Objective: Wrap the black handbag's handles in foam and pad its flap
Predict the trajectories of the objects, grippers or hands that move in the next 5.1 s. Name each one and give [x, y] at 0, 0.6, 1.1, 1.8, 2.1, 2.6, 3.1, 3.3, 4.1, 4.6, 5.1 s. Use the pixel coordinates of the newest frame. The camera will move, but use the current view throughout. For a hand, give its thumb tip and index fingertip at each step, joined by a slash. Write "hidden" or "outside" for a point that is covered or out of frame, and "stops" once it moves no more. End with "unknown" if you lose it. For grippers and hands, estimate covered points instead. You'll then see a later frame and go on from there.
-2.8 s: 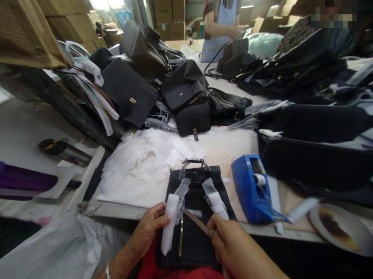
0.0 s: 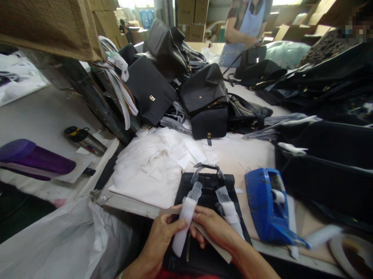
black handbag: [207, 221] [206, 222] [205, 217] [205, 211] [204, 210] [202, 210] [203, 209] [202, 205] [204, 205] [206, 208] [206, 209]
beige paper strip: [204, 234] [194, 226] [194, 223] [172, 210] [174, 212] [176, 214] [175, 212] [172, 209] [178, 211] [180, 217] [188, 222]
white foam-wrapped strap: [184, 225] [184, 224] [183, 224] [183, 225] [184, 225] [182, 231] [183, 229] [182, 228] [186, 222] [189, 219] [189, 216]
left hand: [189, 219]/[189, 205] [189, 221]/[190, 208] [187, 221]/[186, 210] [186, 219]/[183, 211] [187, 224]/[182, 213] [186, 228]/[182, 215] [181, 213]/[184, 213] [181, 210]/[184, 214] [180, 211]/[183, 213] [181, 215]/[185, 215] [180, 225]/[186, 211]
right hand: [191, 217]/[180, 213] [193, 214]/[188, 215] [205, 218]/[196, 218] [193, 220]/[190, 228] [192, 217]/[188, 223] [189, 218]/[190, 214] [187, 217]/[193, 206] [187, 216]/[193, 207] [188, 213]/[195, 203] [188, 213]/[194, 202] [191, 214]/[196, 204]

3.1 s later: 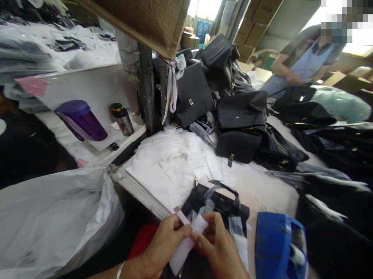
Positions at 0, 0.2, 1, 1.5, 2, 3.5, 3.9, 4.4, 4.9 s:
black handbag: [216, 231] [216, 227] [216, 227] [217, 231] [218, 232] [217, 237] [218, 245] stops
beige paper strip: [185, 220] [183, 217] [187, 221] [188, 228] [195, 237] [197, 235] [197, 234] [200, 239] [202, 240]
white foam-wrapped strap: [189, 243] [189, 241] [193, 236] [197, 234] [198, 231] [198, 237] [191, 241] stops
left hand: [195, 225]/[194, 226] [196, 223]/[194, 227] [191, 222]/[192, 225] [190, 226]/[193, 229] [187, 237]/[197, 226] [190, 236]/[197, 228] [201, 238]/[194, 228] [202, 233]/[196, 227] [201, 233]/[196, 226]
right hand: [196, 231]/[203, 222] [195, 230]/[202, 223] [198, 228]/[205, 220] [198, 228]/[204, 219] [200, 230]/[206, 222] [202, 239]/[204, 249] [201, 235]/[202, 247] [206, 241]/[200, 250] [203, 239]/[200, 248]

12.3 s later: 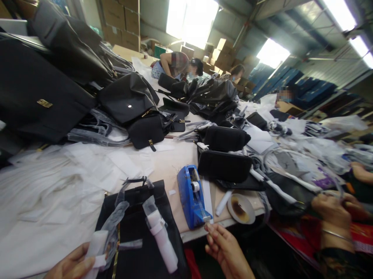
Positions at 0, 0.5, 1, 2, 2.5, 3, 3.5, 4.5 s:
black handbag: hidden [136, 245] [126, 241] [123, 239] [123, 239] [121, 245] [124, 245] [125, 244]
beige paper strip: hidden [100, 258] [93, 265] [89, 266] [87, 266] [81, 270] stops
white foam-wrapped strap: hidden [88, 274] outside outside outside outside outside outside
piece of clear tape: [207, 222] [209, 219] [99, 264] [93, 265] hidden hidden hidden hidden
right hand: [209, 226]/[209, 232] [208, 229]/[210, 232] outside [100, 259]/[100, 271] [96, 258]/[103, 269] [95, 262]/[101, 260] [98, 260]/[98, 258] [103, 258]/[101, 255]

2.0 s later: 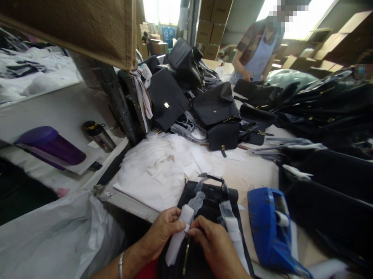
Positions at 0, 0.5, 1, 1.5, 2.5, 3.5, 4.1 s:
left hand: [187, 225]/[187, 218] [187, 226]/[188, 219] [185, 225]/[192, 221] [185, 224]/[194, 219] [185, 225]/[195, 218] [182, 224]/[192, 220] [184, 225]/[194, 217]
right hand: [193, 229]/[193, 237] [190, 225]/[194, 237] [189, 227]/[193, 230] [192, 228]/[193, 227] [193, 228]/[193, 225] [190, 223]/[194, 229] [189, 226]/[187, 235]

